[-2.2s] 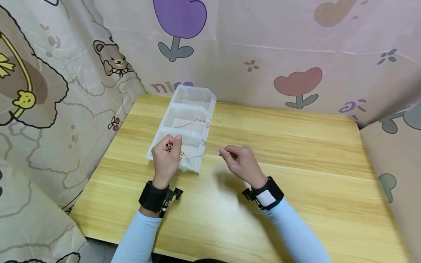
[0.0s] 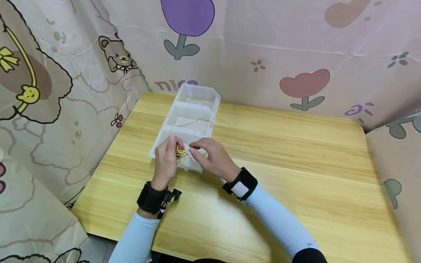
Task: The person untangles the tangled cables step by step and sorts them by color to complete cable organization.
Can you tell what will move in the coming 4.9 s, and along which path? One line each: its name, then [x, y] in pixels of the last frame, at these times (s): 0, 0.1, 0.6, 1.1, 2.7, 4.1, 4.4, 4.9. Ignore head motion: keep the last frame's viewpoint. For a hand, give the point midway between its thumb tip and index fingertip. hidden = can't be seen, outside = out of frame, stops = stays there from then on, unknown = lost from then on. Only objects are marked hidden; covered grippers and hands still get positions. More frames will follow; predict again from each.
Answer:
tangled bunch of thin wires: [180, 153] [184, 152] [199, 153] [202, 148] [164, 136] [160, 143] stops
thin red wire: hidden hidden hidden hidden [248, 131] [193, 107] [185, 112] [186, 112]
left hand: [179, 142] [182, 142] [201, 140] [213, 143] [175, 133] [170, 141] [171, 142] [172, 144]
right hand: [191, 150] [193, 150] [202, 148] [215, 147] [261, 136] [204, 109] [195, 115] [193, 118]

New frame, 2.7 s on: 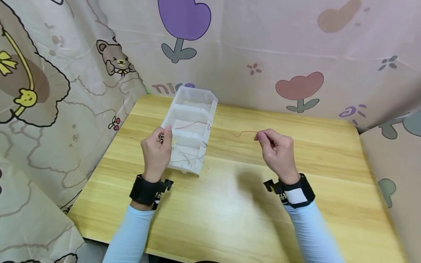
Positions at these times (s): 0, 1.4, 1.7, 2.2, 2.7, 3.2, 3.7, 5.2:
tangled bunch of thin wires: [162, 138] [158, 145] [158, 146] [160, 147] [162, 148] [170, 147] [177, 147] [178, 145]
thin red wire: [245, 132] [192, 109] [185, 114] [186, 114] [183, 126] stops
left hand: [173, 134] [168, 143] [169, 143] [170, 145] [174, 145] [182, 142] [190, 143] [188, 141]
right hand: [257, 137] [201, 111] [192, 118] [191, 120] [192, 121] [196, 134] [195, 153] [207, 165]

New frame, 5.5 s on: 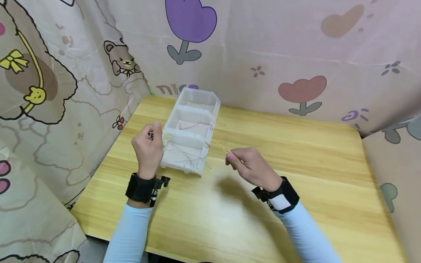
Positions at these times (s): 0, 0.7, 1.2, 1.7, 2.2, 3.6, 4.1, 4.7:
tangled bunch of thin wires: [175, 143] [160, 142] [160, 144] [167, 145] [170, 144] [187, 147] stops
thin yellow wire: [214, 144] [206, 109] [195, 101] [195, 99] [201, 106] stops
right hand: [229, 162] [221, 127] [216, 110] [209, 102] [208, 97] [209, 156] [212, 150] [203, 163]

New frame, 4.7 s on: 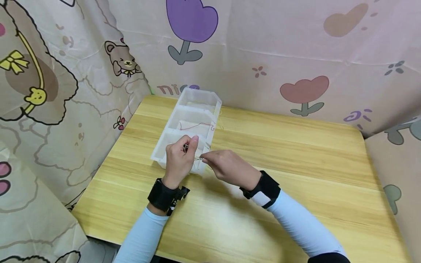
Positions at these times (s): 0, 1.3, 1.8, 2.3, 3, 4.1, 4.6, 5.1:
tangled bunch of thin wires: [186, 147] [172, 151] [175, 150] [179, 148] [191, 150] [183, 149] [187, 151] [193, 148]
thin yellow wire: [198, 158] [206, 98] [202, 101] [199, 103] hidden hidden hidden hidden
left hand: [197, 145] [181, 150] [185, 148] [189, 146] [192, 144] [196, 146] [200, 147] [205, 147]
right hand: [205, 163] [219, 105] [210, 95] [211, 97] [214, 138] [212, 158] [203, 159] [208, 156]

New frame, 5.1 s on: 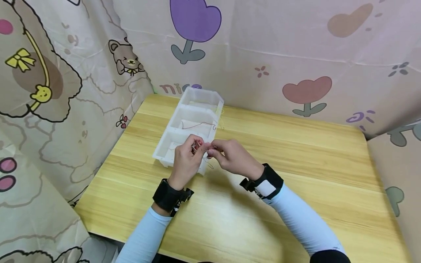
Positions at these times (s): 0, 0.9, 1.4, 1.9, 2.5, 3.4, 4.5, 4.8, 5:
tangled bunch of thin wires: [196, 147] [191, 145] [155, 138] [162, 144] [169, 151] [184, 152] [188, 156] [185, 154] [183, 153]
thin black wire: hidden [211, 151] [216, 150] [190, 150] [181, 152] hidden hidden hidden hidden
thin black wire: hidden hidden hidden hidden hidden hidden [196, 156] [200, 155] [207, 147]
left hand: [208, 146] [201, 140] [167, 131] [164, 139] [168, 141] [186, 145] [183, 149] [180, 148] [175, 142]
right hand: [210, 154] [221, 150] [231, 146] [203, 147] [187, 145] [201, 151] [204, 155] [214, 153] [225, 145]

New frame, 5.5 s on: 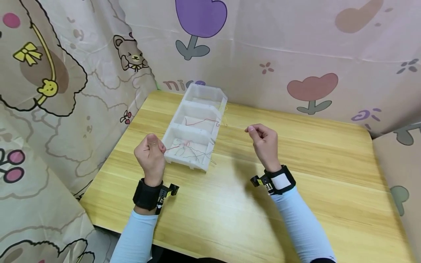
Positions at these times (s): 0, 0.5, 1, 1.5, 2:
tangled bunch of thin wires: [180, 148] [176, 156] [177, 157] [180, 157] hidden
thin black wire: [230, 133] [205, 146] [191, 151] [187, 150] hidden
right hand: [253, 129] [223, 140] [203, 146] [194, 145] unknown

